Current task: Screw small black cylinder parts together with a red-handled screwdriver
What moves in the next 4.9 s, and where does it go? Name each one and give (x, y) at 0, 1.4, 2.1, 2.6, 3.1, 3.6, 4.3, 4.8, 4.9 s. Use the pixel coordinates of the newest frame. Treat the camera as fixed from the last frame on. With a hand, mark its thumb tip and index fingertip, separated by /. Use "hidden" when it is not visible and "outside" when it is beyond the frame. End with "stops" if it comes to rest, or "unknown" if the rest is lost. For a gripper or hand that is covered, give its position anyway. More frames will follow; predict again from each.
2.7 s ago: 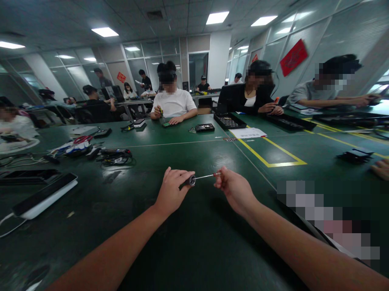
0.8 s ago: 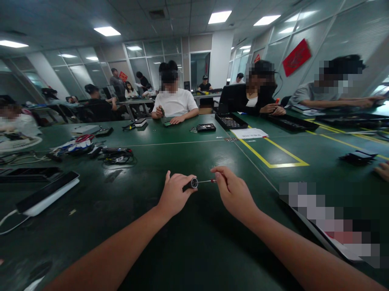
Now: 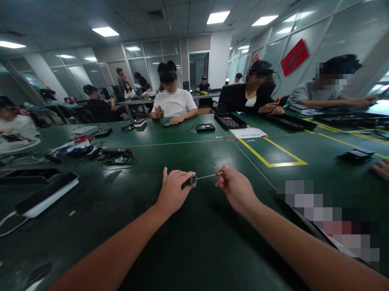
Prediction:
right hand: (222, 164)/(219, 172) (219, 170)/(213, 174) (223, 165)/(219, 170) (219, 169)/(215, 171) (215, 175)/(211, 172) (221, 168)/(217, 173) (218, 168)/(216, 175) (219, 172)/(216, 169) (216, 174)/(213, 173)

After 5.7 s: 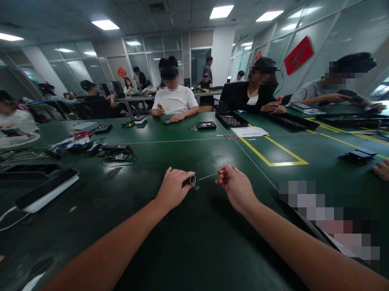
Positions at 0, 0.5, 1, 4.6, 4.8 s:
red-handled screwdriver: (216, 174) (221, 168) (220, 169) (209, 177) (209, 177)
black cylinder with silver rim: (190, 180) (188, 179) (198, 204) hidden hidden
small round metal insert: (197, 188) (203, 207) (204, 207) hidden hidden
left hand: (192, 183)/(195, 174) (192, 183)/(196, 173) (206, 214)/(207, 203) unknown
right hand: (224, 162)/(222, 168) (231, 158)/(227, 163) (231, 159)/(225, 163) (216, 165)/(211, 171) (216, 164)/(211, 172)

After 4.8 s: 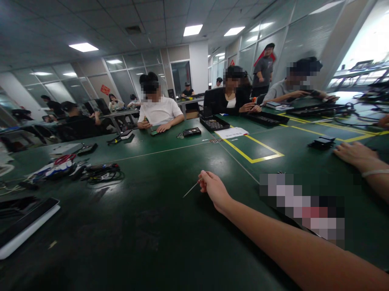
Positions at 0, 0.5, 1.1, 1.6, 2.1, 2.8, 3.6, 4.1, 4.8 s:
red-handled screwdriver: (196, 184) (196, 192) (191, 187) (190, 185) (188, 187) (194, 190) (193, 191) (192, 188) (198, 186)
black cylinder with silver rim: hidden (136, 191) (169, 190) (171, 192) (172, 193) (177, 198) (177, 199) (177, 197) (177, 194)
right hand: (201, 171)/(198, 178) (195, 175)/(196, 185) (197, 182)/(193, 178) (196, 183)/(194, 180) (193, 187)/(189, 186) (196, 181)/(191, 182) (197, 184)/(191, 175) (196, 181)/(194, 178) (202, 170)/(201, 179)

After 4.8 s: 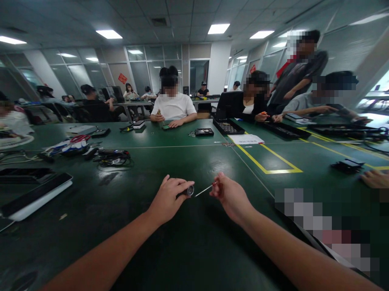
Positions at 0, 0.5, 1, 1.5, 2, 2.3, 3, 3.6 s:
red-handled screwdriver: (210, 187) (209, 182) (205, 187) (206, 187) (209, 184) (207, 186) (211, 180) (216, 172)
black cylinder with silver rim: (187, 191) (185, 191) (187, 193) (187, 193) (187, 194) (187, 194) (181, 183) (196, 185)
left hand: (186, 194)/(193, 183) (187, 195)/(193, 182) (188, 197)/(194, 184) (189, 197)/(195, 184) (189, 197)/(194, 185) (189, 199)/(195, 185) (186, 186)/(187, 177) (203, 190)/(202, 187)
right hand: (217, 171)/(214, 180) (217, 172)/(213, 177) (211, 182)/(208, 184) (212, 181)/(209, 184) (214, 178)/(211, 182) (211, 180)/(209, 184) (215, 176)/(212, 176) (219, 174)/(215, 173)

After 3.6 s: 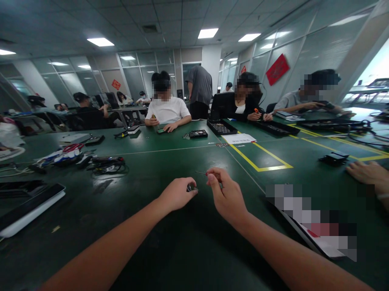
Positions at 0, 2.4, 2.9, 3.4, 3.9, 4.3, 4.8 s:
red-handled screwdriver: (207, 174) (201, 178) (200, 178) (199, 178) (197, 187) (201, 185) (199, 184)
black cylinder with silver rim: hidden hidden hidden hidden (162, 187) (180, 189) (181, 190)
right hand: (210, 176)/(206, 174) (205, 179)/(201, 179) (203, 181)/(200, 180) (202, 182)/(199, 179) (197, 188)/(197, 186) (206, 183)/(203, 179) (204, 182)/(202, 178)

